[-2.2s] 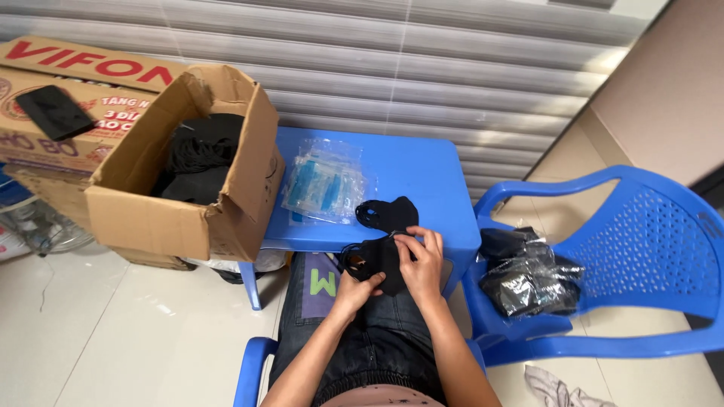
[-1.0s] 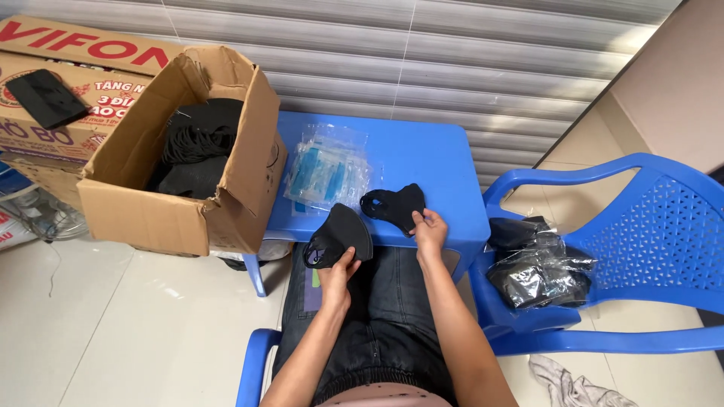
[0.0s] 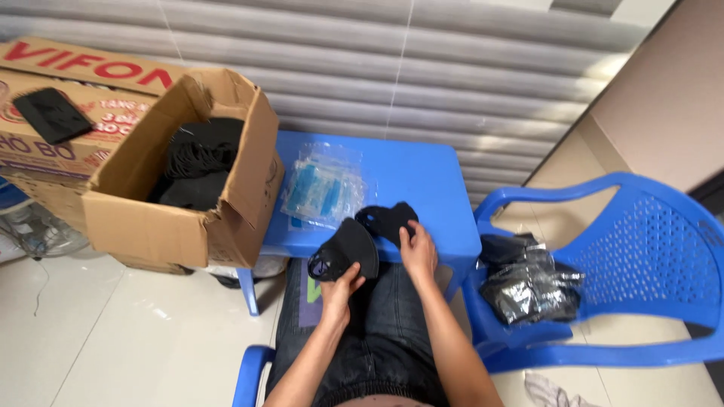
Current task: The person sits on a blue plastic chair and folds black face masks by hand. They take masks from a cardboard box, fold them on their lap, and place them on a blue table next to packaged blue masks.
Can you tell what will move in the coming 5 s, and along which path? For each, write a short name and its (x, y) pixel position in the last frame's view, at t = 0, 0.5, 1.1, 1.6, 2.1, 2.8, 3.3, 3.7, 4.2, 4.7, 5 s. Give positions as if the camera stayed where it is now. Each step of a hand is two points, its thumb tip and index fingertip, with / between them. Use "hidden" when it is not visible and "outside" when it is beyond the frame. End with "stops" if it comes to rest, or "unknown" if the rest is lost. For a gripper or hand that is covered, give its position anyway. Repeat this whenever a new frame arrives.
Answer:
bunch of black face masks: (345, 251) (358, 254) (371, 263) (370, 264) (345, 254) (338, 251) (341, 251) (352, 252) (360, 258) (352, 256) (341, 255)
left hand: (359, 261)/(346, 257) (372, 265)/(362, 259) (381, 274)/(375, 274) (379, 276)/(374, 276) (362, 259)/(357, 260) (351, 257)/(344, 259) (355, 259)/(348, 260) (364, 261)/(357, 259) (372, 267)/(364, 264) (366, 264)/(359, 263) (360, 262)/(353, 260)
right hand: (403, 228)/(408, 223) (379, 254)/(383, 237) (385, 247)/(388, 227) (391, 243)/(390, 239) (371, 264)/(373, 256) (404, 232)/(411, 228) (405, 235)/(413, 224) (378, 239)/(382, 227) (379, 246)/(383, 221) (377, 249)/(378, 241) (372, 258)/(369, 250)

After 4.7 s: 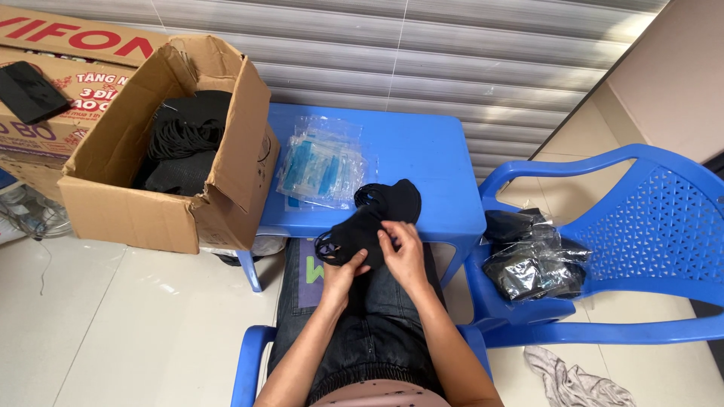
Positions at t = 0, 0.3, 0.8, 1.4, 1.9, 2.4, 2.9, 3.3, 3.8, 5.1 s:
bunch of black face masks: (353, 240) (342, 238) (335, 233) (340, 235) (345, 234) (355, 237) (353, 241) (339, 235) (337, 233) (354, 232)
left hand: (368, 248)/(360, 246) (361, 246)/(354, 243) (350, 243)/(341, 239) (355, 246)/(345, 241) (361, 246)/(349, 239) (370, 250)/(360, 241) (366, 250)/(359, 249) (358, 244)/(350, 239) (351, 245)/(343, 240) (368, 245)/(359, 236)
right hand: (379, 232)/(380, 224) (374, 242)/(370, 233) (402, 207)/(407, 202) (406, 213)/(418, 202) (399, 214)/(412, 201) (378, 231)/(379, 209) (377, 228)/(377, 219) (368, 238)/(367, 232) (403, 207)/(408, 207) (382, 213)/(385, 201)

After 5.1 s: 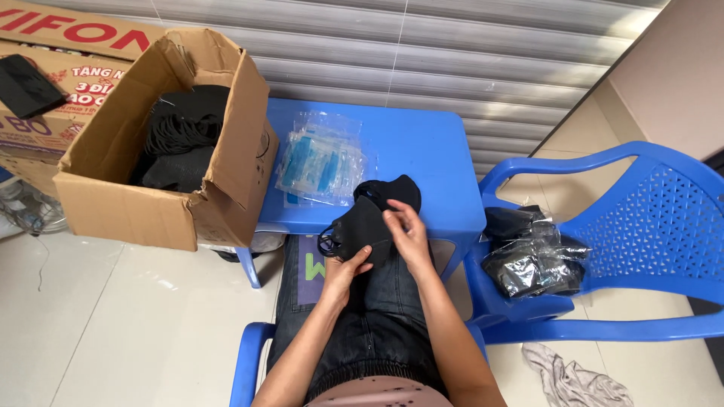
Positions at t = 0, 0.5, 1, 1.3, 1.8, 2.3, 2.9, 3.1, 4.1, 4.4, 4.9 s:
bunch of black face masks: (358, 232) (365, 241) (351, 235) (343, 234) (342, 231) (344, 232) (347, 231) (352, 232) (357, 239) (344, 234) (335, 232)
left hand: (371, 244)/(363, 235) (376, 255)/(370, 250) (363, 246)/(357, 244) (357, 243)/(353, 240) (354, 245)/(349, 240) (356, 246)/(351, 241) (357, 243)/(352, 237) (362, 243)/(355, 236) (369, 252)/(364, 251) (360, 247)/(357, 245) (346, 247)/(342, 251)
right hand: (386, 212)/(389, 200) (382, 224)/(382, 204) (375, 232)/(375, 224) (375, 223)/(375, 217) (406, 207)/(414, 203) (407, 211)/(418, 203) (409, 210)/(416, 200) (390, 216)/(392, 208) (376, 233)/(377, 223) (369, 244)/(365, 236) (401, 204)/(404, 199)

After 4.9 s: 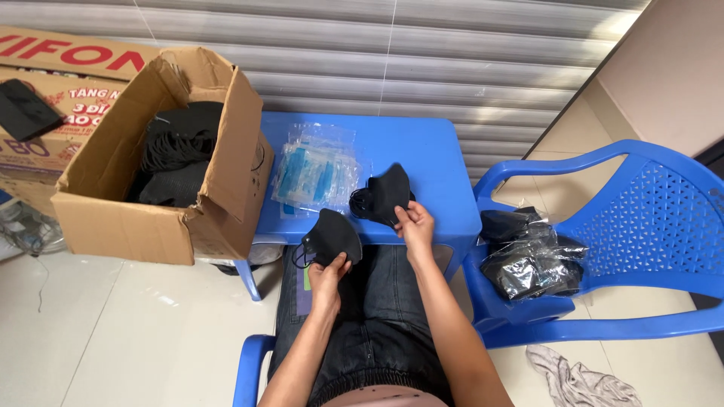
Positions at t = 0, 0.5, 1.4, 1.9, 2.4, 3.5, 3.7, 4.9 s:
bunch of black face masks: (333, 239) (337, 239) (340, 239) (347, 240) (349, 243) (333, 239) (336, 239) (346, 233)
left hand: (345, 253)/(340, 257) (349, 255)/(343, 256) (345, 253)/(342, 260) (354, 251)/(352, 258) (358, 251)/(355, 257) (342, 251)/(340, 250) stops
right hand: (397, 208)/(400, 204) (401, 212)/(410, 203) (399, 218)/(419, 202) (365, 242)/(368, 227) (368, 237)/(367, 227) (397, 211)/(405, 206) (398, 212)/(409, 204) (355, 245)/(361, 233)

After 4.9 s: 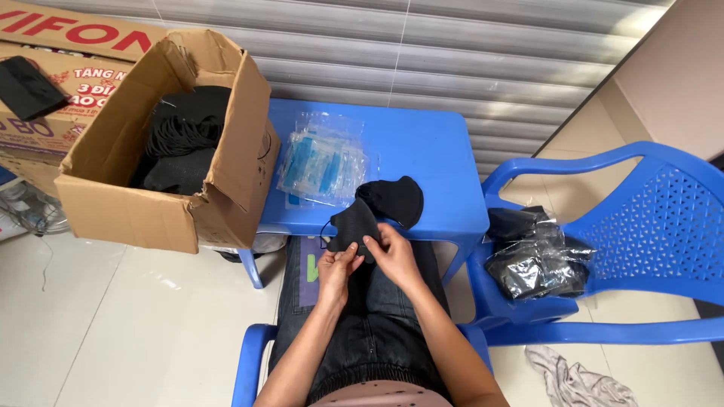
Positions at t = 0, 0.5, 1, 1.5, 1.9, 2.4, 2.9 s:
bunch of black face masks: (355, 228) (391, 197) hidden hidden hidden hidden hidden
stack of black face masks: (393, 199) (393, 199) (386, 204) (389, 200) (390, 203) (392, 204) (381, 215)
left hand: (354, 244)/(350, 248) (344, 248)/(340, 239) (360, 222)/(358, 209) (387, 213)/(395, 182) (386, 217)/(393, 185) (387, 213)/(399, 187) (375, 194)/(349, 190)
right hand: (365, 241)/(371, 229) (403, 200)/(409, 194) (399, 213)/(429, 199) (395, 216)/(406, 196) (397, 219)/(406, 196) (399, 216)/(407, 195) (380, 219)/(396, 204)

